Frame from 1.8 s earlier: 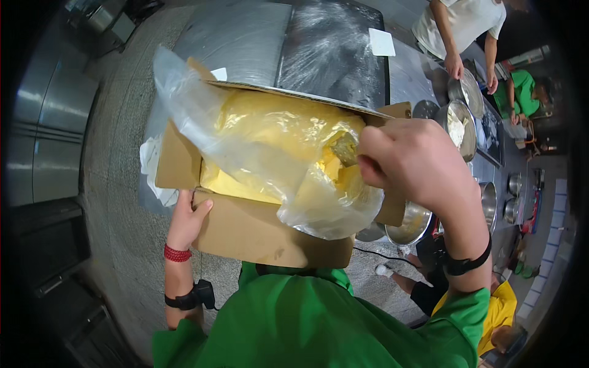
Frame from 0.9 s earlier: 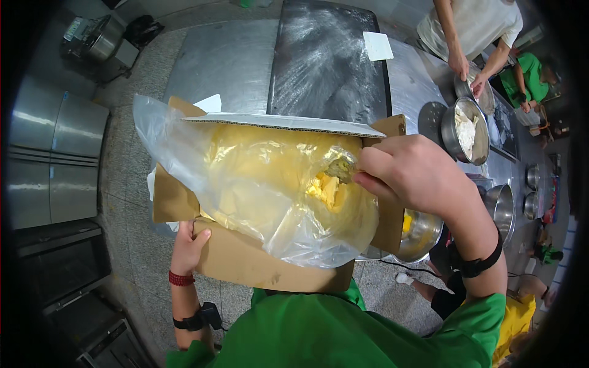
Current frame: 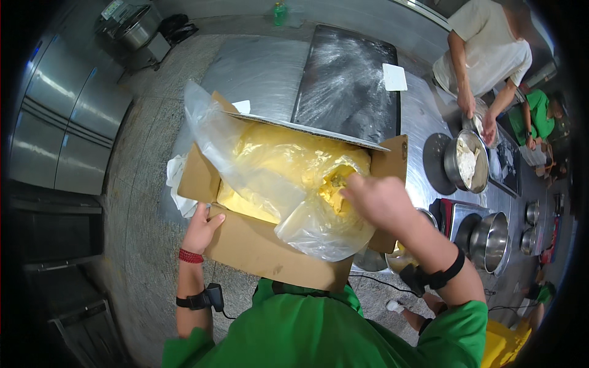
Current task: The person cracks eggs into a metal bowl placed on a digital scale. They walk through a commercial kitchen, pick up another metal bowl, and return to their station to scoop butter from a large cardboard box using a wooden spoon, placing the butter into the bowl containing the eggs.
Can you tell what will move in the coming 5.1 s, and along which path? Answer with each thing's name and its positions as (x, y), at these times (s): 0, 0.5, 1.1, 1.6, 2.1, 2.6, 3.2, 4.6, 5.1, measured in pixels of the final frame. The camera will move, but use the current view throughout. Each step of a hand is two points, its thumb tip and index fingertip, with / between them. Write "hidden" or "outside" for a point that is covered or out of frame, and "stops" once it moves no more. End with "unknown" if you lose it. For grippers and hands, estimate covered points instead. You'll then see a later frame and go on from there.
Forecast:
metal scraper with wooden handle: (345, 182) (333, 179) (363, 168) (354, 178) (368, 181) (357, 188) (346, 198) (335, 184) (349, 184)
right hand: (346, 197)/(362, 191) (319, 157)/(331, 178) (375, 111)/(376, 137) (358, 136)/(368, 133) (407, 133)/(407, 140) (394, 143)/(391, 152) (391, 179)/(380, 199) (386, 140)/(371, 174) (411, 163)/(408, 193)

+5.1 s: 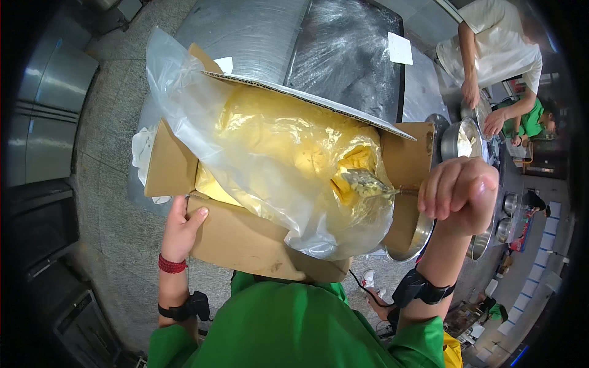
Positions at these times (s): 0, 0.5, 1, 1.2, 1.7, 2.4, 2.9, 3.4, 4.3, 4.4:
metal scraper with wooden handle: (391, 190) (378, 195) (372, 180) (368, 185) (368, 184) (368, 183) (360, 182) (408, 159) hidden hidden
cardboard box of butter with plastic liner: (287, 170) (282, 170) (284, 170) (283, 171) (286, 171) (283, 171) (283, 168) (285, 169) (277, 177) (277, 176)
right hand: (478, 184)/(459, 209) (402, 189)/(420, 202) (377, 166)/(381, 178) (390, 153)/(392, 180) (342, 144)/(343, 161) (378, 165)/(392, 181) (395, 144)/(389, 176) (438, 121)/(411, 154) (379, 170)/(391, 180) (373, 169)/(388, 179)

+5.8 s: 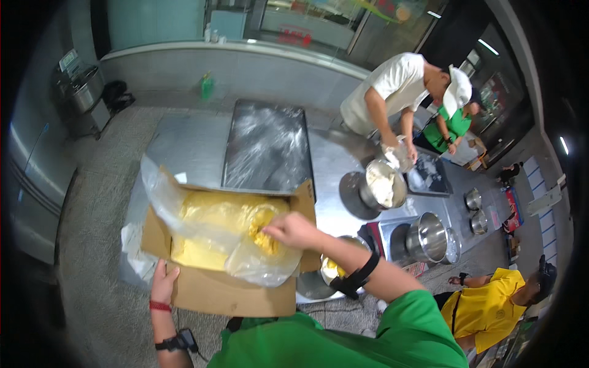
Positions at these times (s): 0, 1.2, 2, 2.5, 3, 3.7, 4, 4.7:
metal scraper with wooden handle: (264, 230) (265, 221) (274, 235) hidden hidden (279, 236) stops
right hand: (264, 230)/(273, 233) (284, 221)/(287, 222) (282, 225)/(284, 225) (275, 233)/(278, 233) (279, 232)/(284, 232) (289, 232)/(293, 230) stops

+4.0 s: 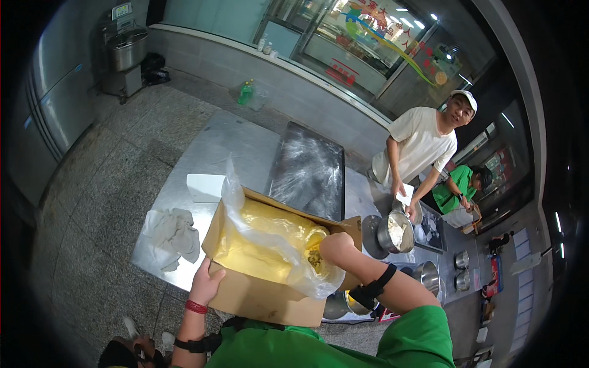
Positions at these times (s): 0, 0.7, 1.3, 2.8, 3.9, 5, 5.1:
metal scraper with wooden handle: (318, 258) (318, 257) hidden (348, 241) (356, 246) (323, 252) (324, 247)
left hand: (225, 273)/(217, 254) (222, 271)/(216, 252) (222, 272)/(217, 254) (214, 273)/(207, 255) (212, 272)/(205, 253) (215, 272)/(209, 258) (215, 272)/(209, 256)
right hand: (330, 254)/(331, 254) (329, 255)/(330, 252) (317, 259)/(317, 258) (371, 256)/(370, 257) (367, 242)/(374, 237) (337, 251)/(338, 250) (337, 241)/(339, 240)

